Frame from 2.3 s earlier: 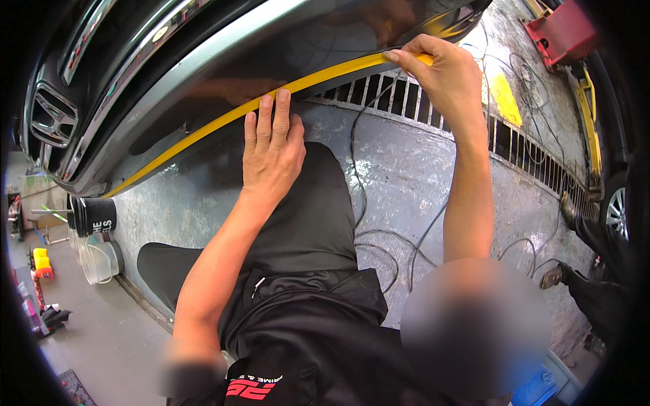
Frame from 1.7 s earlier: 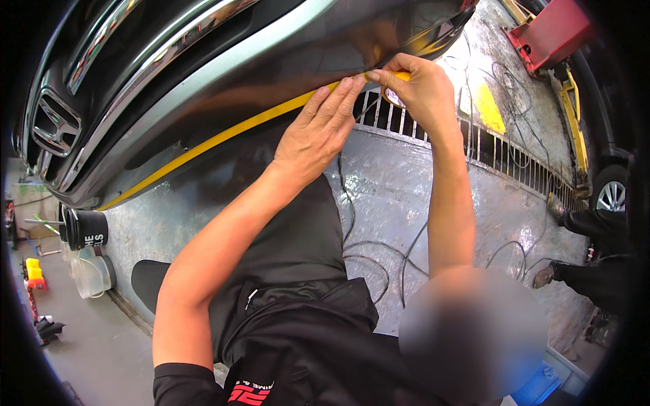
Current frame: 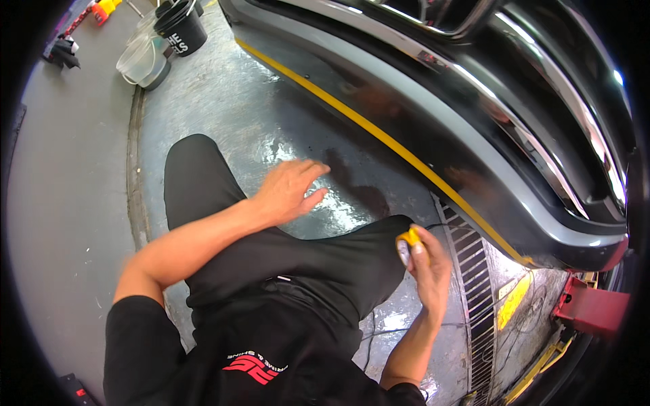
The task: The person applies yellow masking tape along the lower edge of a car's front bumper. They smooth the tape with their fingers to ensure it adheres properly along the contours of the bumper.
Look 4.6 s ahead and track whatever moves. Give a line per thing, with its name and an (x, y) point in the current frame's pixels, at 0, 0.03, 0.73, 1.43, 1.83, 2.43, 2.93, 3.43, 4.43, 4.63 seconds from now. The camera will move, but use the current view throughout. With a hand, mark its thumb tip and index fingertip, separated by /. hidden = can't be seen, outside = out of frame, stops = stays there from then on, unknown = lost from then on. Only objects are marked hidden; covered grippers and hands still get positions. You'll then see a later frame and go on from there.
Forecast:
roll of yellow masking tape: (408, 244) (399, 239) (340, 191) (381, 198) (359, 192) (385, 181) (359, 162) (317, 155) (399, 185) (385, 164)
left hand: (324, 189)/(336, 162) (327, 192)/(334, 167) (261, 105)/(259, 108) (236, 49)/(236, 51) (238, 45)/(238, 47) (242, 42)/(244, 44) (239, 44)/(235, 43) (238, 43)/(236, 44) (266, 68)/(252, 47) (274, 76)/(251, 48)
right hand: (419, 245)/(420, 228) (404, 239)/(407, 217) (336, 189)/(349, 156) (373, 185)/(379, 189) (350, 178)/(358, 184) (375, 169)/(382, 177) (334, 184)/(348, 189) (289, 183)/(300, 178) (376, 146)/(382, 155) (370, 146)/(377, 154)

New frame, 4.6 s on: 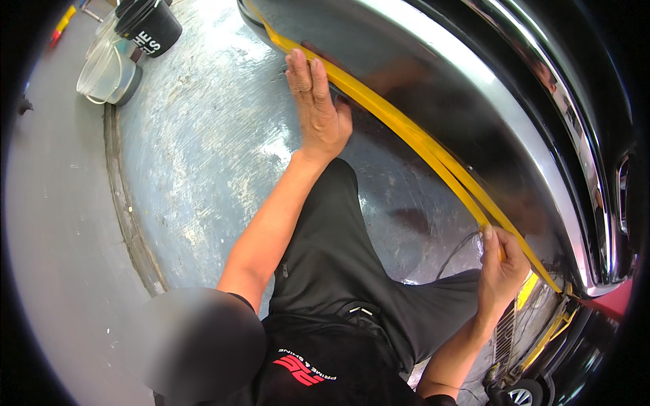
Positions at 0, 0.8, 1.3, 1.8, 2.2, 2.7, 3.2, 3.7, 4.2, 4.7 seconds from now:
roll of yellow masking tape: (501, 252) (489, 245) (492, 244) (485, 244) (513, 285) (542, 296) (550, 312) (555, 299) (553, 296) (552, 294)
left hand: (334, 96)/(316, 58) (387, 150)/(404, 138) (404, 169)/(433, 164) (438, 215)/(467, 230) (437, 214)/(462, 218) (431, 214)/(456, 189) (438, 211)/(450, 180) (436, 207)/(449, 172) (450, 227)/(471, 191) (487, 264)/(522, 250)
right hand: (487, 229)/(488, 233) (480, 220)/(486, 224) (481, 217)/(489, 225) (478, 225)/(482, 224) (491, 285)/(504, 267) (526, 301)/(530, 299) (541, 315)/(543, 312) (549, 299)/(549, 297) (552, 292)/(552, 292) (552, 286)/(551, 286)

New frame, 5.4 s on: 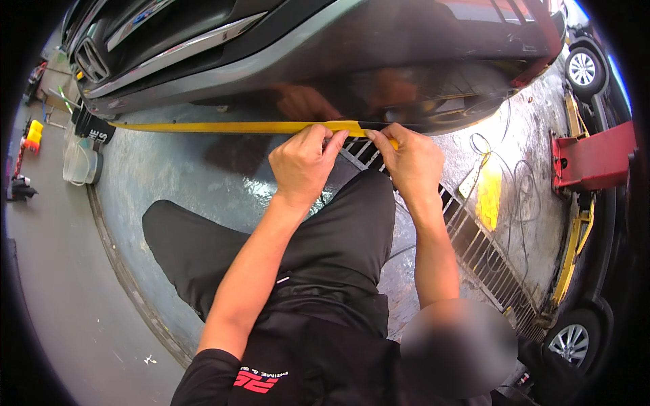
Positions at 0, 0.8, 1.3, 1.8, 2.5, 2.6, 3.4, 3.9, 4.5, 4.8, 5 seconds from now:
roll of yellow masking tape: (393, 146) (444, 180) (424, 196) (398, 211) (396, 195) (405, 187) (485, 153) (484, 159) (468, 177) (465, 184) (480, 184)
left hand: (342, 133)/(328, 139) (405, 162)/(411, 151) (356, 156)/(385, 137) (353, 188)/(369, 168) (380, 180)/(387, 166) (389, 171)/(392, 156) (457, 19)/outside (449, 12)/outside (456, 14)/outside (459, 28)/(457, 10) (466, 31)/(466, 14)
right hand: (369, 132)/(384, 138) (448, 161)/(444, 170) (426, 185)/(424, 193) (391, 201)/(393, 203) (379, 192)/(388, 171) (387, 185)/(394, 162) (483, 158)/(469, 141) (483, 161)/(470, 151) (463, 183)/(454, 170) (460, 186)/(448, 174) (473, 185)/(463, 167)

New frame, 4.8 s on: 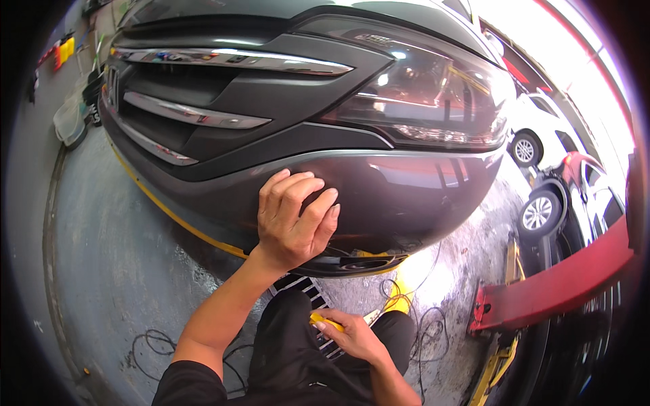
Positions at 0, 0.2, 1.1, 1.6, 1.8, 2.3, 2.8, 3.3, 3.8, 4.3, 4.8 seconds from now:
roll of yellow masking tape: (326, 324) (338, 327) (362, 331) (370, 285) (368, 272) (366, 263) (365, 259) (362, 264) (359, 277) (356, 271) (355, 264)
left hand: (333, 207)/(333, 193) (331, 213)/(331, 200) (351, 324)/(349, 319) (231, 247)/(229, 249) (226, 237)/(225, 237) (228, 235)/(223, 236) (248, 248)/(236, 237) (262, 252)/(242, 236) (270, 255)/(246, 237) (268, 254)/(247, 236) (280, 256)/(280, 243)
right hand: (318, 324)/(316, 312) (328, 327)/(328, 310) (361, 337)/(371, 299) (358, 285)/(363, 281) (351, 268)/(360, 265) (347, 256)/(358, 252) (347, 248)/(359, 248) (344, 255)/(354, 256) (341, 266)/(350, 267) (340, 259)/(349, 260) (335, 255)/(346, 254)

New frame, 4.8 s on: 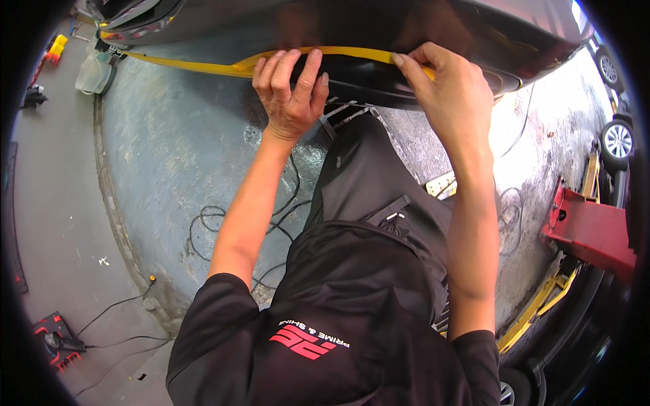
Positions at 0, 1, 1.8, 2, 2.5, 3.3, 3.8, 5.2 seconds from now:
roll of yellow masking tape: (428, 75) hidden (494, 92) (496, 90) (494, 87) (510, 91) (508, 95) (498, 99)
left hand: (322, 73)/(318, 53) (362, 88)/(376, 62) (363, 98)/(374, 76) (391, 100)/(406, 79) (422, 106)/(435, 81) (444, 105)/(442, 92) (454, 106)/(455, 90) (453, 86)/(468, 75)
right hand: (396, 57)/(413, 63) (391, 54)/(405, 67) (482, 73)/(490, 79) (482, 71)/(490, 78) (482, 67)/(493, 78) (502, 73)/(506, 80) (503, 80)/(504, 83) (497, 76)/(494, 83)

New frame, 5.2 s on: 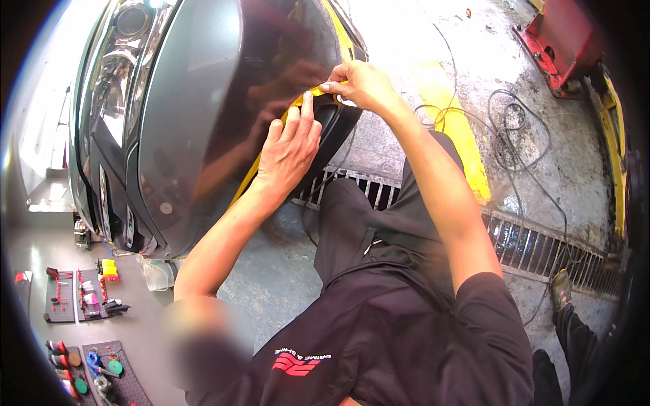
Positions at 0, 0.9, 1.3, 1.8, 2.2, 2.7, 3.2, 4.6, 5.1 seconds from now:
roll of yellow masking tape: (347, 93) (329, 109) (343, 104) (359, 99) (356, 101) (358, 105) (379, 92) (371, 104) (364, 101)
left hand: (310, 136)/(302, 122) (306, 132)/(300, 125) (302, 135)/(296, 130) (304, 134)/(298, 128) (304, 133)/(299, 123) (296, 144)/(295, 128) (294, 144)/(292, 129) (300, 136)/(304, 113) (307, 128)/(319, 106)
right hand: (320, 89)/(335, 88) (318, 106)/(324, 81) (322, 106)/(323, 85) (339, 88)/(348, 90) (329, 88)/(338, 90) (326, 88)/(338, 93) (350, 86)/(361, 86) (339, 88)/(351, 93) (335, 85)/(346, 90)

